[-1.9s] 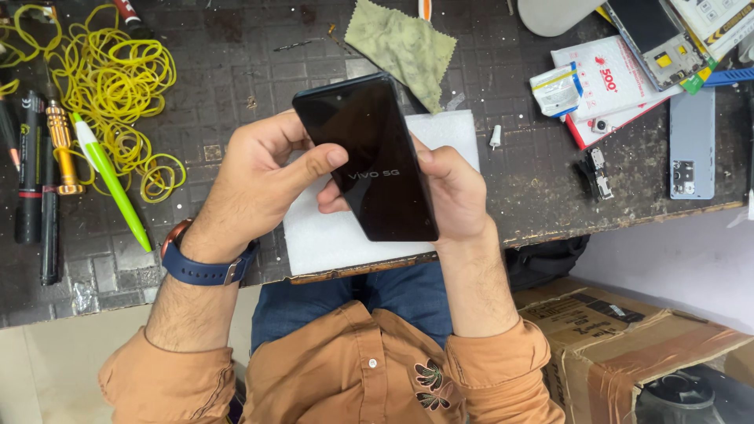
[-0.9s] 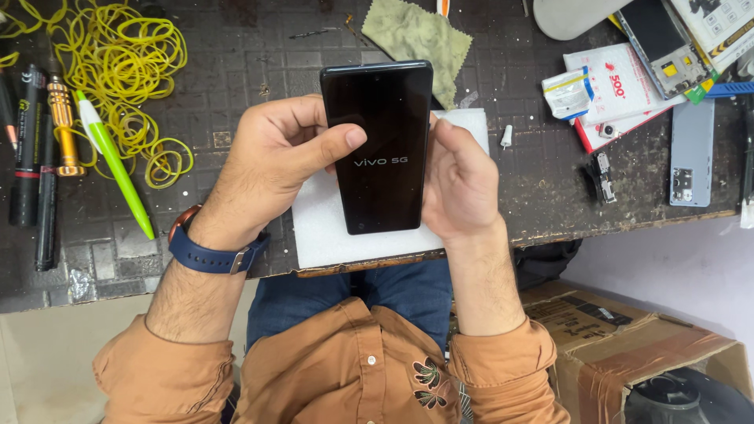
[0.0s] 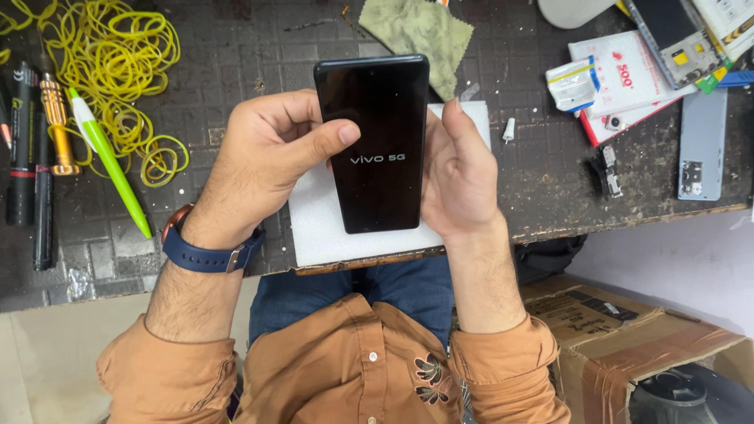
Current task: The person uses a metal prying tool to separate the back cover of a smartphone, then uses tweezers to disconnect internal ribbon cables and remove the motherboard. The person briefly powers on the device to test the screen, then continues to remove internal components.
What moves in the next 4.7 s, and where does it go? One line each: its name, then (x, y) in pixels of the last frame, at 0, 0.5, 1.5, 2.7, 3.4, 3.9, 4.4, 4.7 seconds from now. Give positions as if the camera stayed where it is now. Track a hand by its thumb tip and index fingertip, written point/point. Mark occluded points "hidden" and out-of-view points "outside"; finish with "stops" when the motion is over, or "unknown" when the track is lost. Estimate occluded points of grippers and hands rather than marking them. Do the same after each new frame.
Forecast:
black smartphone with open back: (376, 144) (382, 152) (377, 153) (379, 163) (377, 161) (376, 159) (373, 164) (374, 168)
metal tweezers: hidden hidden hidden (448, 181) (462, 138) (454, 126) stops
left hand: (353, 129)/(342, 145) (353, 128)/(333, 153) (350, 131)/(332, 82) (354, 143)/(316, 84) (352, 139)/(318, 80) (351, 136)/(316, 80) (350, 145)/(315, 88) (350, 147)/(315, 90)
right hand: (457, 102)/(377, 99) (440, 107)/(389, 98) (434, 105)/(392, 98) (500, 172)/(519, 151) (469, 158)/(481, 155) (473, 132)/(474, 117) (462, 167)/(447, 155) (458, 173)/(441, 157)

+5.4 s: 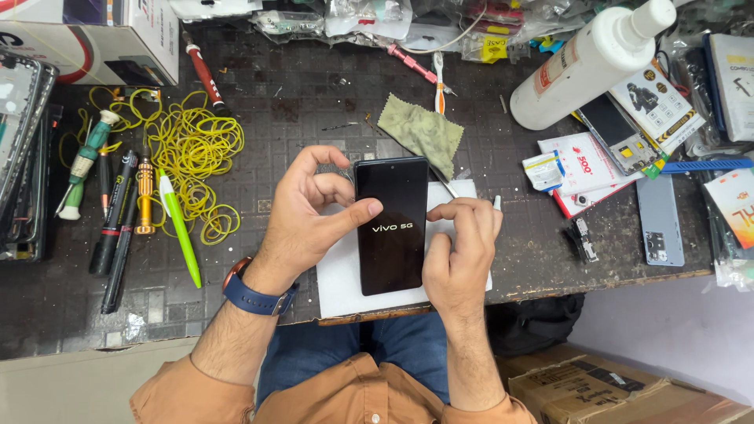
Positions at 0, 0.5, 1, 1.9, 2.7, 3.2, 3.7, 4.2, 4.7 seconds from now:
right hand: (447, 234)/(434, 217) (446, 236)/(432, 219) (445, 239)/(431, 219) (433, 242)/(439, 216) (419, 248)/(425, 231) (351, 270)/(425, 220) stops

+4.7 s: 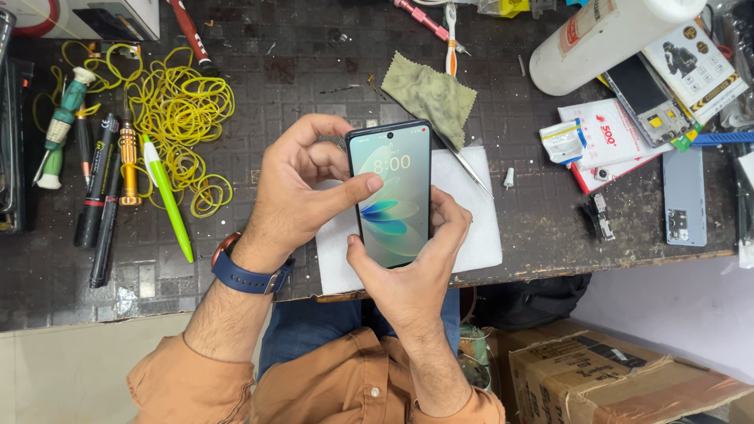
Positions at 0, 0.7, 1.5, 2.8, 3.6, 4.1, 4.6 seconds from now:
black smartphone with open back: (391, 194) (431, 227) (433, 215) (433, 233) (423, 227) stops
left hand: (373, 182)/(354, 133) (392, 226)/(397, 178) (405, 244)/(403, 218) (396, 253)/(393, 227) (390, 240)/(383, 221) stops
right hand: (357, 239)/(433, 189) (450, 240)/(465, 212) (457, 230)/(457, 238) (445, 242)/(450, 244) (426, 237)/(432, 225) (424, 237)/(429, 225) (431, 236)/(436, 228)

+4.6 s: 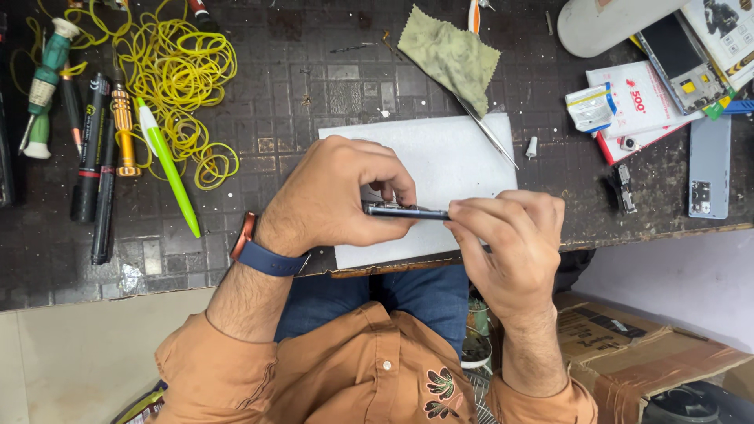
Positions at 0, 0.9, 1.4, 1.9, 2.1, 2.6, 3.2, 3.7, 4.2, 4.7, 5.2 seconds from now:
black smartphone with open back: (448, 214) (463, 207) (475, 209) (478, 206) (475, 205) (462, 209) (443, 183) stops
left hand: (409, 224)/(402, 201) (408, 215)/(421, 222) (422, 222)/(436, 234) (424, 227)/(432, 235) (425, 227)/(434, 241) (408, 245)/(423, 227) (427, 197)/(412, 174) stops
right hand: (451, 217)/(460, 211) (485, 229)/(485, 244) (493, 241)/(497, 254) (488, 238)/(491, 254) (483, 231)/(489, 249) (467, 220)/(481, 225) (460, 193)/(465, 183) stops

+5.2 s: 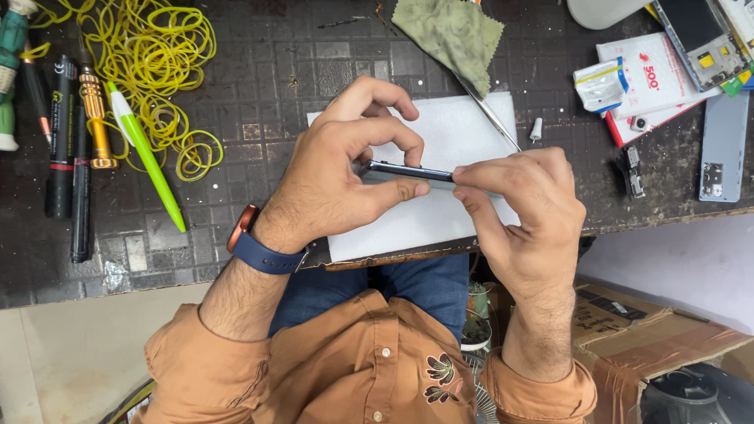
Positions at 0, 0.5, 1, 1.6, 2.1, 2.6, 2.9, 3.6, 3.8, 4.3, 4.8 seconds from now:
black smartphone with open back: (445, 179) (448, 183) (437, 161) (428, 173) (424, 177) (419, 178) (422, 177) (422, 173) (426, 174) (428, 184) (435, 182)
white foam sheet: (418, 208) (418, 208) (418, 208) (418, 208) (414, 222) (412, 226) (410, 220) (410, 220) (410, 220) (416, 228) (421, 138)
left hand: (427, 194)/(411, 166) (426, 200)/(411, 173) (390, 175)/(386, 158) (386, 229)/(384, 97) (391, 274)/(330, 152) (372, 272)/(333, 136) (377, 263)/(352, 182) (378, 260)/(351, 179) (375, 268)/(334, 129) (369, 269)/(327, 118) (370, 265)/(348, 136)
right hand: (458, 186)/(465, 176) (458, 191)/(467, 179) (446, 171)/(454, 172) (440, 208)/(438, 206) (442, 234)/(468, 162) (451, 239)/(461, 153) (452, 232)/(461, 150) (462, 220)/(461, 142) (447, 205)/(470, 122) (448, 235)/(440, 149) (465, 165)/(483, 108)

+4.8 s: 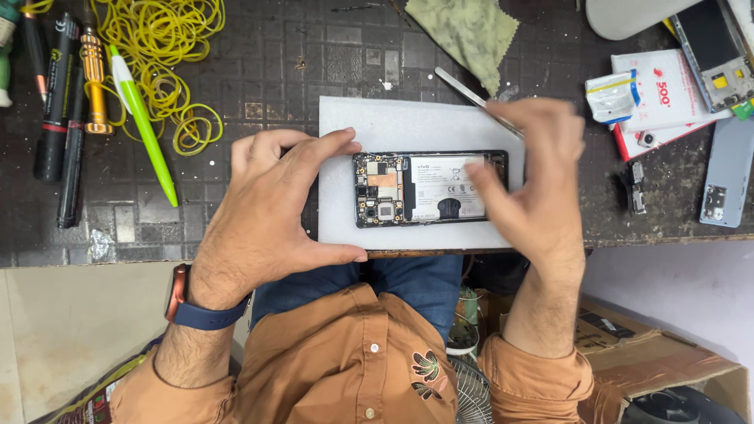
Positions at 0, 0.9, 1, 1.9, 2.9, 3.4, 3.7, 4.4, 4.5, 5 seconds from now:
metal tweezers: (481, 102) (574, 105) (583, 119) (481, 231) (388, 182) (372, 183) (368, 181) (315, 186) (303, 189) (299, 177)
left hand: (359, 262)/(347, 131) (359, 258)/(356, 145) (360, 259)/(357, 145) (366, 257)/(357, 142) (360, 253)/(353, 143) (359, 252)/(350, 141) (359, 253)/(350, 142) (359, 246)/(350, 140) (359, 248)/(348, 143) (369, 245)/(344, 141)
right hand: (463, 170)/(486, 114) (558, 133)/(554, 120) (560, 149)/(556, 144) (441, 227)/(462, 216) (378, 208)/(366, 194) (368, 209)/(363, 195) (366, 207)/(365, 189) (341, 211)/(335, 187) (334, 210)/(326, 187) (332, 203)/(331, 172)

